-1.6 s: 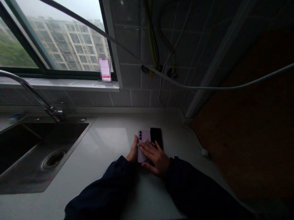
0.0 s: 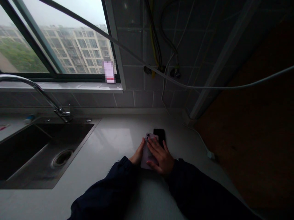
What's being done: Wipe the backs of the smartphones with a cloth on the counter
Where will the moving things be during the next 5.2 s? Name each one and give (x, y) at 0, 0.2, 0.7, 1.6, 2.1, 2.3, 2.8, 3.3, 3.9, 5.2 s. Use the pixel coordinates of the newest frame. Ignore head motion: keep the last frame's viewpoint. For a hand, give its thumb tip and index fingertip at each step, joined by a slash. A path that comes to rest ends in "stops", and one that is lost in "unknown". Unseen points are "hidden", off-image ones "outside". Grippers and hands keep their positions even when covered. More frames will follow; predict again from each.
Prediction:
pink-backed smartphone: (149, 151) (148, 148) (149, 149) (147, 147) (147, 147) (145, 144) (151, 139) (148, 136) (146, 139) (149, 144)
small white cloth: (152, 145) (150, 148) (150, 146) (151, 148) (148, 153) (151, 148) (154, 153) (156, 157) (166, 140) (144, 155)
left hand: (145, 138)/(156, 140) (143, 136)/(156, 139) (143, 137)/(155, 141) (141, 137)/(155, 140) (140, 136)/(155, 141) (138, 136)/(153, 138) (148, 139)/(149, 138) unknown
right hand: (147, 162)/(147, 143) (146, 165)/(143, 148) (146, 165)/(144, 147) (147, 161)/(145, 148) (146, 164)/(142, 153) (149, 160)/(144, 148) (155, 149)/(153, 142) (155, 147)/(154, 149) (166, 136)/(164, 135) (142, 174)/(139, 155)

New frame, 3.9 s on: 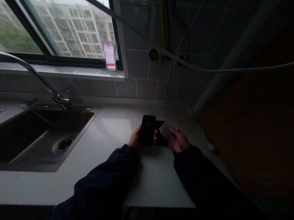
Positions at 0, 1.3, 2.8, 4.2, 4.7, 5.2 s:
pink-backed smartphone: (147, 130) (150, 135) (148, 136) (145, 131) stops
small white cloth: (167, 132) (145, 145) (157, 134) (155, 141) (155, 143) (153, 145)
left hand: (141, 125)/(154, 126) (139, 124)/(154, 127) (141, 123)/(154, 125) (144, 125)/(142, 122) (145, 127)/(139, 122) (149, 132)/(144, 125)
right hand: (168, 128)/(166, 126) (143, 162)/(140, 145) (155, 143)/(151, 134) (159, 143)/(152, 138) (157, 142)/(153, 139) (156, 143)/(151, 141)

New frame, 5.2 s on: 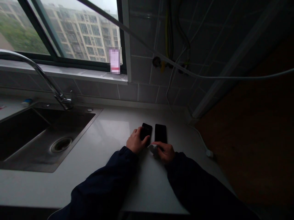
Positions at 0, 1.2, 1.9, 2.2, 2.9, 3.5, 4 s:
black smartphone: (161, 135) (161, 135) (161, 135) (162, 136) (163, 137) (154, 139) (152, 139)
small white cloth: (153, 149) (153, 148) (166, 135) (166, 136) (165, 138) (159, 142) (164, 140)
left hand: (149, 136)/(144, 128) (147, 139)/(143, 127) (154, 137)/(155, 130) (149, 134)/(152, 129) (152, 136)/(152, 128) (146, 130)/(159, 135) (141, 128)/(158, 133)
right hand: (155, 146)/(151, 144) (154, 147)/(151, 145) (168, 133)/(167, 132) unknown

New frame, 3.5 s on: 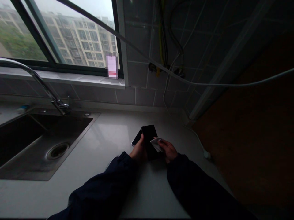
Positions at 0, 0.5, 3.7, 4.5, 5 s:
black smartphone: (151, 142) (149, 142) (152, 154) (152, 153) (152, 150)
small white cloth: (156, 145) (162, 142) (159, 136) (160, 135) (154, 138)
left hand: (144, 133)/(157, 138) (139, 131)/(156, 136) (149, 137)/(159, 139) (148, 137)/(158, 138) (146, 136)/(157, 138)
right hand: (157, 141)/(153, 139) (164, 136)/(160, 134) (156, 145)/(155, 133) (155, 146)/(155, 133) (150, 154)/(148, 139)

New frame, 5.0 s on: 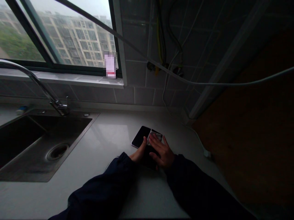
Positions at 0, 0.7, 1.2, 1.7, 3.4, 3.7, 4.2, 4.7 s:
small white cloth: (154, 138) (159, 134) (154, 138) (159, 135) (153, 149) (152, 152) (152, 146) (151, 145)
left hand: (145, 136)/(157, 138) (148, 138)/(158, 136) (144, 134)/(158, 138) (145, 134)/(160, 140) (143, 131)/(152, 134) unknown
right hand: (150, 154)/(148, 139) (153, 147)/(154, 133) (149, 156)/(149, 138) (154, 147)/(152, 135) (156, 158)/(150, 156) (154, 159)/(147, 159) (150, 157)/(145, 152) (150, 157)/(145, 151)

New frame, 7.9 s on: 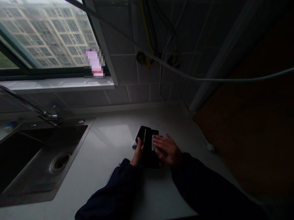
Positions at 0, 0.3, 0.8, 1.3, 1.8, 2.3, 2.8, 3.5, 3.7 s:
small white cloth: (157, 142) (152, 141) (155, 140) (151, 148) (150, 155) (153, 143) (156, 138) (156, 142) (150, 157)
right hand: (157, 152)/(154, 146) (151, 166)/(148, 143) (153, 154)/(150, 140) (151, 161)/(146, 149) (150, 174)/(144, 157) (152, 160)/(148, 146) (156, 149)/(152, 137) (157, 157)/(151, 145) (155, 175)/(147, 159)

